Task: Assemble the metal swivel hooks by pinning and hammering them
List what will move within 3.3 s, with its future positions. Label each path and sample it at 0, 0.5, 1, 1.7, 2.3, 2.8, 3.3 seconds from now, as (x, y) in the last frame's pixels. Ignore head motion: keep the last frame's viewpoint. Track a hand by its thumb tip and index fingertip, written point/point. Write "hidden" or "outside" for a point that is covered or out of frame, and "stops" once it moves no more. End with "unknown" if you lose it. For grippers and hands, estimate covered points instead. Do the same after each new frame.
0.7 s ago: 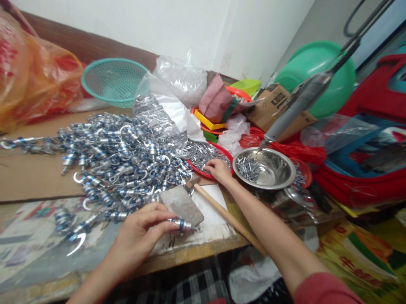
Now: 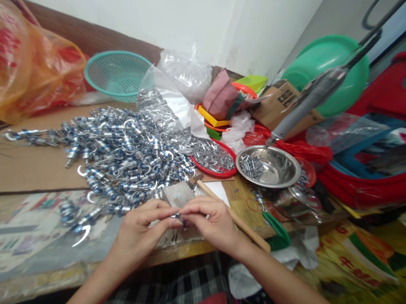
silver and blue swivel hook: (180, 219) (181, 222) (184, 224) (177, 223) (172, 222) (171, 225) (170, 226)
left hand: (178, 219)/(184, 215) (178, 219)/(179, 223) (178, 222)/(180, 227) (177, 221)/(174, 195) (175, 222)/(174, 191) (176, 224)/(182, 203) (176, 221)/(172, 188)
right hand: (183, 213)/(176, 218) (196, 231)/(181, 227) (197, 228)/(179, 227) (216, 170)/(212, 170) (208, 173)/(205, 176) (184, 203)/(179, 209) (174, 212)/(177, 214)

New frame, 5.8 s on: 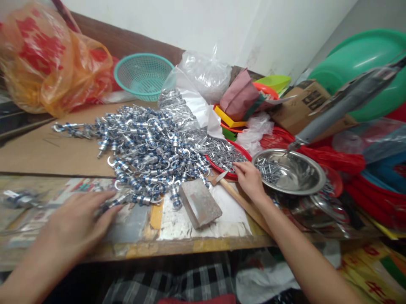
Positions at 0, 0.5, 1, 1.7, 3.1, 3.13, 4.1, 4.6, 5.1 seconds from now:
silver and blue swivel hook: (109, 204) (153, 201) (199, 202) (200, 209) (198, 214) (198, 215) (194, 220) (193, 217) (192, 217)
left hand: (115, 204)/(116, 198) (161, 205)/(164, 191) (199, 206)/(196, 199) (199, 210)/(203, 200) (197, 207)/(188, 186) (198, 208)/(188, 186) (195, 215)/(186, 190) (193, 213)/(185, 187) (193, 215)/(178, 182)
right hand: (235, 168)/(230, 164) (228, 160)/(227, 162) (231, 159)/(229, 155) (203, 207)/(205, 204) (223, 176)/(217, 172) (228, 172)/(222, 167) (207, 198)/(202, 198) (201, 217)/(194, 217) (195, 218)/(190, 213)

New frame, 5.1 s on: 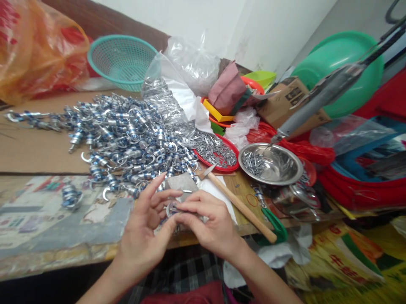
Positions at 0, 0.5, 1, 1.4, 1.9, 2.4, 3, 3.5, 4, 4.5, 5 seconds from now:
wooden-handled hammer: (239, 203) (239, 203) (239, 203) (239, 203) (239, 203) (239, 203) (239, 203) (239, 203) (239, 203) (235, 200) (233, 224)
small metal pin: (187, 192) (187, 192) (187, 192) (187, 192) (187, 192) (187, 192) (186, 190) (183, 200) (172, 195) hidden hidden
left hand: (177, 210)/(162, 177) (181, 206)/(167, 170) (178, 210)/(172, 171) (177, 208)/(175, 174) (178, 205)/(181, 209) (177, 210)/(182, 216) (180, 204)/(174, 184) (179, 205)/(169, 181) stops
right hand: (180, 213)/(174, 208) (180, 213)/(173, 209) (184, 203)/(178, 205) (186, 206)/(182, 212) (194, 229)/(181, 228) (196, 222)/(178, 221) (194, 194)/(183, 192) (188, 198)/(180, 203) (175, 201)/(168, 197) (225, 198)/(224, 190) (228, 230)/(207, 209)

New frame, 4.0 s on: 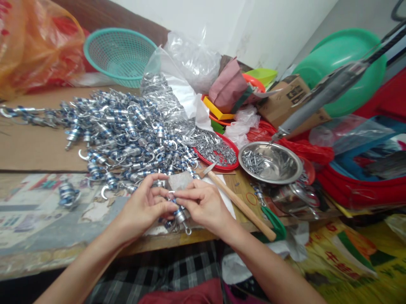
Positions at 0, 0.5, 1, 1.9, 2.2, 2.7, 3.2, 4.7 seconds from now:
silver and blue swivel hook: (179, 214) (178, 213) (178, 215) (184, 207) (185, 207) (180, 211) (188, 214) (179, 213)
wooden-handled hammer: (238, 202) (235, 199) (235, 223) (230, 190) stops
left hand: (178, 203)/(168, 179) (179, 203)/(169, 180) (179, 203)/(168, 181) (178, 206)/(183, 206) (181, 207)/(184, 199) (180, 213)/(190, 213) (181, 212)/(186, 220) (181, 205)/(174, 183)
right hand: (175, 200)/(168, 196) (225, 196)/(224, 189) (229, 229)/(208, 208) (218, 159)/(213, 157) (203, 172)/(199, 171) (186, 212)/(178, 210) (205, 226)/(187, 225) (215, 156)/(212, 156)

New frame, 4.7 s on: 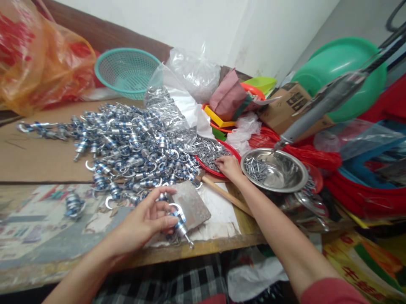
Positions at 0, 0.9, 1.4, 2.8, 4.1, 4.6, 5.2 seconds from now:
right hand: (216, 163)/(213, 164) (207, 213)/(191, 214) (188, 212)/(180, 206) (187, 209)/(182, 213) (203, 216)/(188, 216) (178, 213)/(171, 214) (222, 200)/(221, 196)

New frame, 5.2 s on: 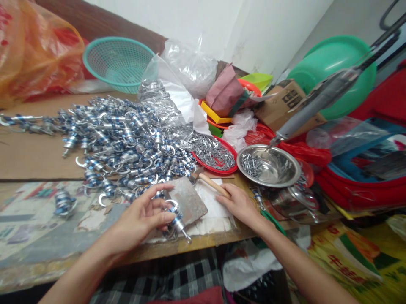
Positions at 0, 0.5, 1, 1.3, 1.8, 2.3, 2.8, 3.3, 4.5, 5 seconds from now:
silver and blue swivel hook: (177, 222) (178, 221) (178, 220) (181, 214) (183, 213) (180, 211) (182, 211) (179, 213) (176, 218) (177, 218)
wooden-handled hammer: (228, 196) (244, 217) (231, 205) stops
left hand: (180, 210)/(174, 188) (180, 211)/(173, 187) (179, 212)/(177, 208) (179, 209)/(179, 216) (179, 209)/(183, 207) (178, 211)/(186, 207) (178, 206)/(179, 212) (185, 228)/(182, 204) (178, 210)/(173, 189) (178, 211)/(168, 194)
right hand: (219, 196)/(218, 192) (236, 221)/(222, 200) (221, 203)/(215, 189) (214, 173)/(209, 173) (219, 160)/(214, 156) (181, 212)/(178, 208) (198, 228)/(183, 219) (191, 220)/(180, 215) (219, 159)/(215, 157) (218, 158)/(216, 157)

